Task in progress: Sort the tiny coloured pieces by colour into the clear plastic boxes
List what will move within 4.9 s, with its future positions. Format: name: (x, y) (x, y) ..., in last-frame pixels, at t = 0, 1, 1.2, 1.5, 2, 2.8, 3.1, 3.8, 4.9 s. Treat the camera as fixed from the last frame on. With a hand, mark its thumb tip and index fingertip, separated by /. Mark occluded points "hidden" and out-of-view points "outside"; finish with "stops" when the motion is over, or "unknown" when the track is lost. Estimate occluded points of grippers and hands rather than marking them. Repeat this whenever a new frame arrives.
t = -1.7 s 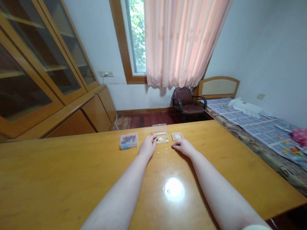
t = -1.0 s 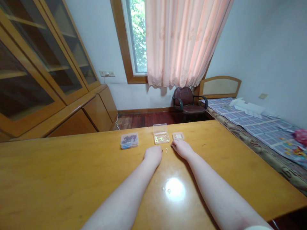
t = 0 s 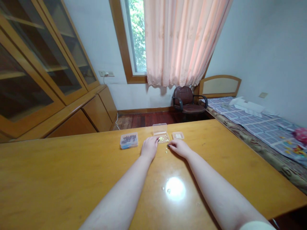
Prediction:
bunch of tiny gold pieces: (162, 139) (162, 139) (162, 139) (162, 139) (162, 139) (162, 139) (162, 139) (162, 139) (160, 144)
left hand: (158, 141)/(159, 138) (165, 148)/(164, 151) (165, 148)/(164, 151) (167, 151)/(167, 150) (166, 152)/(166, 151) (154, 140)/(155, 138) (158, 145)/(156, 146) (158, 144)/(157, 145) (157, 139)/(149, 128)
right hand: (170, 146)/(168, 147) (168, 148)/(168, 148) (168, 148)/(168, 148) (170, 140)/(169, 141) (169, 139)/(168, 138) (169, 142)/(168, 141) (169, 142)/(168, 141) (169, 142)/(167, 142) (165, 149)/(162, 148)

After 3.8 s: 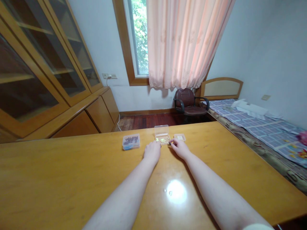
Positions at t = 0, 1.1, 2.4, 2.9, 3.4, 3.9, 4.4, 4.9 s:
medium clear hinged plastic box: (162, 136) (161, 141) (167, 150) (165, 146) (164, 145) (164, 145) (164, 142) (165, 146)
small clear plastic box with white label: (179, 137) (179, 137) (179, 137) (179, 137) (179, 137) (179, 137) (178, 138) (167, 142)
bunch of tiny gold pieces: (162, 140) (162, 146) (166, 152) (164, 149) (163, 146) (163, 146) (163, 143) hidden
left hand: (160, 146)/(159, 146) (158, 140)/(151, 129) (164, 147)/(166, 140) (163, 147)/(164, 139) (163, 148)/(161, 137) (162, 148)/(162, 138) (159, 145)/(159, 138) (164, 151)/(162, 136)
right hand: (171, 144)/(169, 144) (167, 151)/(164, 150) (170, 145)/(167, 144) (168, 148)/(164, 142) (170, 147)/(166, 138) (170, 148)/(166, 139) (178, 142)/(179, 134) (170, 146)/(169, 137)

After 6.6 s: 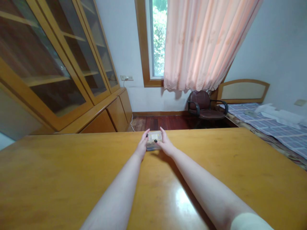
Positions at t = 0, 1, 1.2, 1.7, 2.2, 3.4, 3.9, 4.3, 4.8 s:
medium clear hinged plastic box: (153, 140) (179, 147) (194, 150) (194, 151) (193, 150) (220, 142) (234, 137) (239, 137) (240, 137)
small clear plastic box with white label: (154, 136) (179, 142) (193, 145) (194, 146) (193, 145) (221, 138) (235, 133) (240, 132) (241, 133)
clear plastic box with blue latch and dark pieces: (153, 146) (179, 153) (194, 157) (194, 157) (192, 156) (216, 147) (230, 141) (235, 141) (235, 143)
left hand: (148, 135)/(149, 130) (168, 140)/(171, 137) (181, 144)/(181, 141) (181, 142)/(182, 140) (175, 142)/(179, 138) (166, 142)/(172, 140) (167, 142)/(173, 141) (168, 142)/(173, 141) (181, 148)/(183, 146)
right hand: (157, 138)/(160, 127) (187, 138)/(181, 139) (201, 142)/(193, 142) (203, 143)/(194, 142) (205, 143)/(196, 140) (218, 151)/(219, 141) (224, 144)/(236, 142) (228, 144)/(244, 144) (223, 163)/(236, 158)

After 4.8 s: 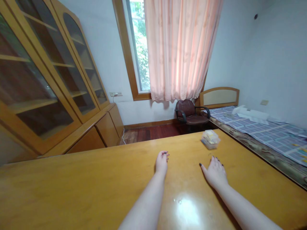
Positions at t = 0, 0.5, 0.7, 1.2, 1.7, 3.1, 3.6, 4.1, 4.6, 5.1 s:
small clear plastic box with white label: (210, 135) (210, 135) (210, 135) (210, 135) (210, 135) (181, 145) (160, 164) (162, 161) (163, 162) (160, 157)
left hand: (165, 155)/(167, 153) (156, 164)/(152, 156) (155, 163)/(148, 155) unknown
right hand: (202, 164)/(213, 157) (166, 164)/(169, 154) (161, 161)/(164, 151) unknown

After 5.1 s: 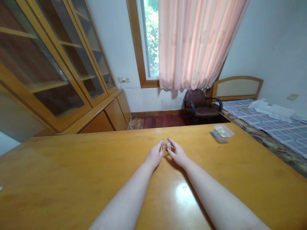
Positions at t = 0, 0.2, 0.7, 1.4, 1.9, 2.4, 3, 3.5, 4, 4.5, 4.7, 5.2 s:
medium clear hinged plastic box: (223, 132) (223, 132) (223, 132) (223, 132) (223, 132) (225, 132) (175, 147) (173, 148) (172, 149) (169, 150) (169, 150) (170, 143)
small clear plastic box with white label: (166, 145) (165, 145) (166, 144) (168, 145) (154, 141) (151, 141) (148, 142) stops
bunch of tiny gold pieces: (221, 131) (221, 131) (221, 131) (221, 131) (221, 131) (221, 131) (168, 148) (168, 151) (167, 153) (167, 155) (167, 156) (171, 150)
left hand: (162, 149)/(164, 141) (159, 149)/(163, 142) (160, 146)/(162, 140) (166, 151)/(165, 140) (152, 146)/(153, 140) (152, 144)/(151, 138) (166, 152)/(168, 144) (169, 153)/(173, 146) (169, 151)/(173, 147) (164, 148)/(168, 146) (163, 147)/(167, 145) (162, 147)/(164, 143)
right hand: (168, 150)/(168, 139) (168, 151)/(167, 139) (170, 147)/(169, 138) (167, 149)/(167, 143) (204, 131)/(211, 126) (220, 133)/(229, 131) (174, 149)/(180, 137) (171, 150)/(173, 145) (172, 149)/(173, 148) (171, 149)/(172, 147) (171, 150)/(173, 144) (174, 149)/(176, 138)

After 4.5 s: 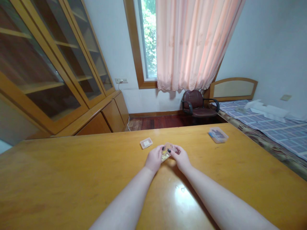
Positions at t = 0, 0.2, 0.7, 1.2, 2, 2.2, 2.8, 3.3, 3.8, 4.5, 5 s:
medium clear hinged plastic box: (167, 151) (167, 151) (168, 144) (168, 144) (167, 144) (167, 143) (168, 146) (167, 146) (167, 146) (184, 139) (179, 138)
bunch of tiny gold pieces: (165, 157) (165, 157) (169, 151) stops
left hand: (162, 149)/(166, 147) (161, 148)/(165, 146) (160, 148)/(162, 144) (156, 148)/(159, 143) (158, 150)/(162, 143) (158, 150)/(162, 143) (166, 153)/(168, 145) (167, 154)/(163, 140) (167, 154)/(164, 141) (162, 150)/(161, 141) (163, 153)/(166, 147)
right hand: (169, 150)/(170, 148) (169, 151)/(171, 145) (172, 150)/(174, 139) (174, 148)/(173, 140) (174, 148)/(173, 140) (174, 148)/(173, 140) (171, 152)/(171, 142) (171, 149)/(171, 143) (170, 150)/(171, 144) (185, 140)/(189, 132) (176, 147)/(177, 139)

